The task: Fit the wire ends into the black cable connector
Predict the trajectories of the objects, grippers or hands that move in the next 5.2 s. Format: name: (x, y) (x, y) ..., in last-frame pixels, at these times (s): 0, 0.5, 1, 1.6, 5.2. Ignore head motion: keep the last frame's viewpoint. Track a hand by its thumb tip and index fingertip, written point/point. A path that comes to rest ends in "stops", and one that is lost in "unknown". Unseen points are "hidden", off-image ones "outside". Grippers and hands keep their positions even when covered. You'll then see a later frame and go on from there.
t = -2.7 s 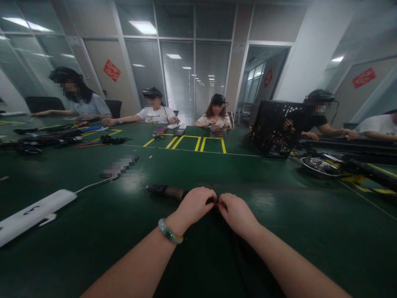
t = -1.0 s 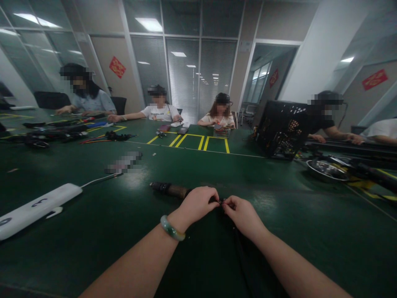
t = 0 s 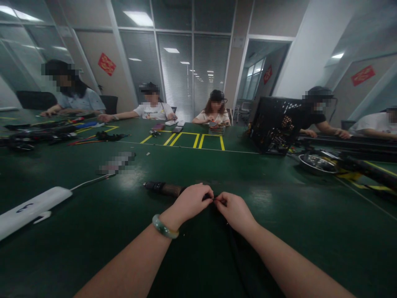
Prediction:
left hand: (211, 200)/(212, 198) (211, 199)/(212, 198) (210, 200)/(212, 198) (209, 200)/(212, 197) (217, 212)/(218, 193)

